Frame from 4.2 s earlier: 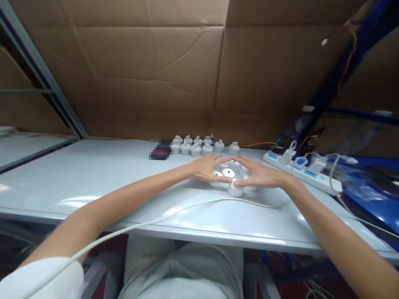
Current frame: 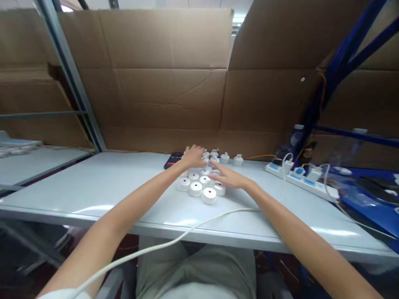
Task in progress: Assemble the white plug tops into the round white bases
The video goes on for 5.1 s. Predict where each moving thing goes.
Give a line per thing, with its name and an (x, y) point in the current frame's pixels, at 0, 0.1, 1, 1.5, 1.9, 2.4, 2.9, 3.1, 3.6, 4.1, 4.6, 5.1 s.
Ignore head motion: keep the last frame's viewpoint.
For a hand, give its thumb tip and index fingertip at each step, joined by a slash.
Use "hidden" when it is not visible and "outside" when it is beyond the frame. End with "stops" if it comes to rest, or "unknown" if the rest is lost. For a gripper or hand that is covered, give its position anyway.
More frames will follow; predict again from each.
round white base: hidden hidden (217, 170) (209, 164) (205, 168) (209, 162) (211, 164) (211, 164) (212, 165) (212, 165) (239, 154) (239, 162)
white plug top: hidden hidden (211, 150) (201, 166) (199, 165) (201, 162) (202, 163) (203, 163) (203, 163) (203, 163) (234, 160) (239, 168)
left hand: (206, 163)/(204, 154) (206, 165)/(206, 155) (212, 157)/(211, 148) (205, 177)/(205, 162) (205, 178)/(204, 160) (206, 161)/(206, 163) (206, 170)/(207, 160) (207, 168)/(207, 160) (206, 170)/(207, 160) (208, 171)/(206, 161) (207, 169)/(202, 163) (206, 172)/(202, 172)
right hand: (208, 176)/(205, 162) (211, 174)/(208, 165) (213, 169)/(217, 171) (211, 167)/(208, 157) (209, 172)/(201, 162) (212, 171)/(208, 161) (209, 163)/(209, 162) (210, 162)/(209, 159) (209, 172)/(212, 154) (209, 167)/(211, 164) (234, 154)/(236, 151) (237, 155)/(240, 152)

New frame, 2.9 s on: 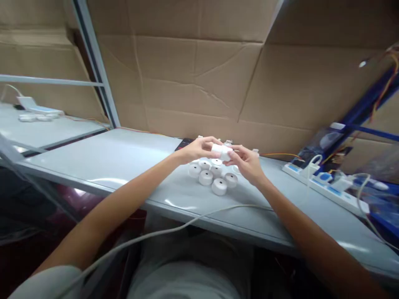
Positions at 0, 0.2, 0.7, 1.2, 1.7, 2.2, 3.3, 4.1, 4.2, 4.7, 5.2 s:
round white base: (226, 154) (227, 154) (228, 155) (227, 154) (257, 147) (254, 157) hidden hidden hidden hidden hidden
white plug top: (217, 150) (218, 151) (218, 152) (218, 152) (251, 154) (253, 163) hidden hidden hidden hidden hidden
round white base: hidden hidden hidden (238, 168) (238, 168) (238, 168) (221, 159) (229, 154) (228, 154) (226, 153) (229, 151)
white plug top: hidden hidden hidden hidden hidden hidden (216, 160) (219, 154) (218, 154) (216, 153) (218, 148)
left hand: (222, 159)/(222, 148) (223, 156)/(222, 148) (221, 159)/(222, 149) (223, 160)/(221, 150) (220, 158)/(215, 151) (218, 161)/(214, 161) (224, 168)/(223, 155) (226, 150)/(223, 155) (226, 149)/(221, 155) (224, 142)/(219, 158) (225, 155)/(220, 143)
right hand: (226, 151)/(224, 151) (227, 151)/(224, 148) (223, 161)/(228, 143) (224, 157)/(226, 154) (251, 146)/(254, 144) (253, 149)/(257, 146) (223, 156)/(222, 156) (226, 162)/(229, 150) (225, 162)/(228, 151) (221, 161)/(225, 150) (227, 150)/(232, 144)

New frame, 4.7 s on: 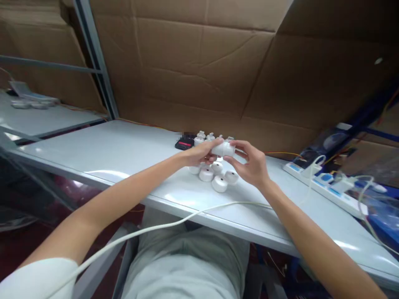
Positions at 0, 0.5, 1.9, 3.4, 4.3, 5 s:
round white base: (229, 149) (231, 147) (232, 148) (250, 148) (255, 149) (255, 149)
round white base: (231, 177) (231, 177) (231, 177) (231, 177) (231, 175) (230, 159)
left hand: (228, 138)/(221, 154) (228, 151)/(223, 139) (229, 152)/(223, 144) (215, 155)/(213, 156) (223, 165)/(221, 159) (228, 169)/(226, 164)
right hand: (224, 157)/(229, 146) (231, 146)/(235, 140) (230, 147)/(228, 148) (246, 148)/(243, 139) (229, 176)/(226, 154) (229, 163)/(225, 156)

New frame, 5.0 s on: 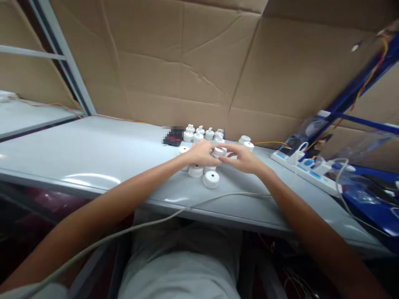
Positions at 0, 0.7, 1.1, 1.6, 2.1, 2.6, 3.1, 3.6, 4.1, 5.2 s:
round white base: (220, 152) (233, 140) (229, 142) (226, 146) (226, 143) (226, 144) stops
white plug top: (214, 152) (222, 142) (218, 142) (215, 145) (216, 141) (216, 142) stops
left hand: (219, 163)/(217, 157) (226, 143)/(224, 140) (223, 131)/(221, 143) (221, 131)/(217, 146) (224, 136)/(221, 141) (223, 146)/(221, 141) (224, 132)/(218, 148) (224, 140)/(217, 146) (222, 149)/(220, 139) (223, 148)/(219, 144)
right hand: (220, 157)/(215, 149) (228, 147)/(232, 134) (222, 154)/(231, 140) (220, 157)/(227, 144) (220, 154)/(227, 139) (220, 153)/(228, 140) (220, 156)/(226, 143) (219, 154)/(227, 141) (219, 152)/(227, 143) (220, 152)/(228, 146)

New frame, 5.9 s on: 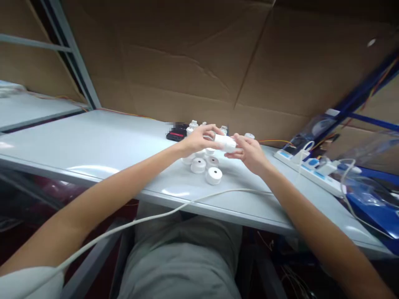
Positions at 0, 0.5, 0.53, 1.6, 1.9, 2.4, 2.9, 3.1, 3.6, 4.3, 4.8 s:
round white base: (230, 145) (226, 142) (226, 142) (230, 143) (230, 141) (246, 126) (236, 130) stops
white plug top: (220, 142) (216, 142) (216, 142) (220, 140) (220, 139) (235, 128) (234, 136) (234, 140) hidden hidden hidden
round white base: hidden hidden hidden hidden hidden hidden hidden (210, 150) (209, 145) (208, 131) (210, 130)
white plug top: hidden hidden hidden hidden hidden (222, 138) (222, 138) (222, 138) (222, 137) (216, 131) (223, 133)
left hand: (225, 149)/(222, 138) (227, 136)/(219, 143) (227, 135)/(218, 144) (225, 146)/(223, 136) (224, 146)/(222, 137) (222, 145)/(220, 134) (215, 142)/(214, 142) (215, 143)/(213, 143) (213, 146)/(212, 146) (213, 140)/(209, 131) (215, 126)/(208, 133)
right hand: (232, 136)/(229, 141) (223, 152)/(227, 140) (223, 153)/(227, 140) (230, 138)/(230, 134) (228, 143)/(229, 137) (241, 128)/(247, 122) (235, 132)/(237, 129) (234, 135)/(237, 133) (228, 142)/(222, 132) (211, 142)/(214, 133) (219, 142)/(223, 129)

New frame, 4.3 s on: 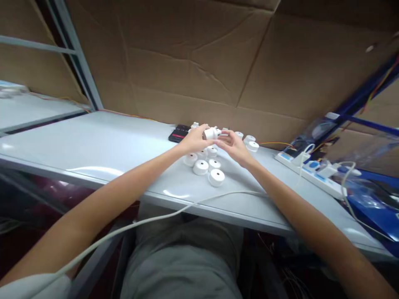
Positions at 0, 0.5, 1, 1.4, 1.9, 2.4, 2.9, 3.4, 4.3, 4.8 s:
round white base: (210, 134) (212, 133) (212, 137) (213, 137) (213, 138) (214, 138) (214, 143) (237, 142) stops
white plug top: (219, 134) (227, 137) (221, 140) (222, 140) (222, 139) (224, 140) (225, 143) (236, 149) hidden hidden
round white base: (214, 164) (214, 164) (214, 164) (214, 164) (214, 164) (214, 164) (214, 164) (214, 164) (221, 159) (227, 153)
left hand: (215, 142)/(211, 133) (218, 128)/(210, 135) (220, 135)/(213, 138) (220, 139)/(214, 139) (217, 143)/(213, 137) (219, 144)/(214, 138) (216, 150)/(215, 140) (211, 143)/(209, 142) (210, 134)/(213, 132) (225, 140)/(230, 130)
right hand: (214, 144)/(216, 136) (221, 144)/(225, 132) (216, 150)/(223, 138) (218, 147)/(223, 139) (219, 146)/(223, 134) (221, 142)/(221, 137) (222, 137)/(223, 139) (235, 143)/(237, 142) (216, 159)/(216, 157) (224, 157)/(219, 152)

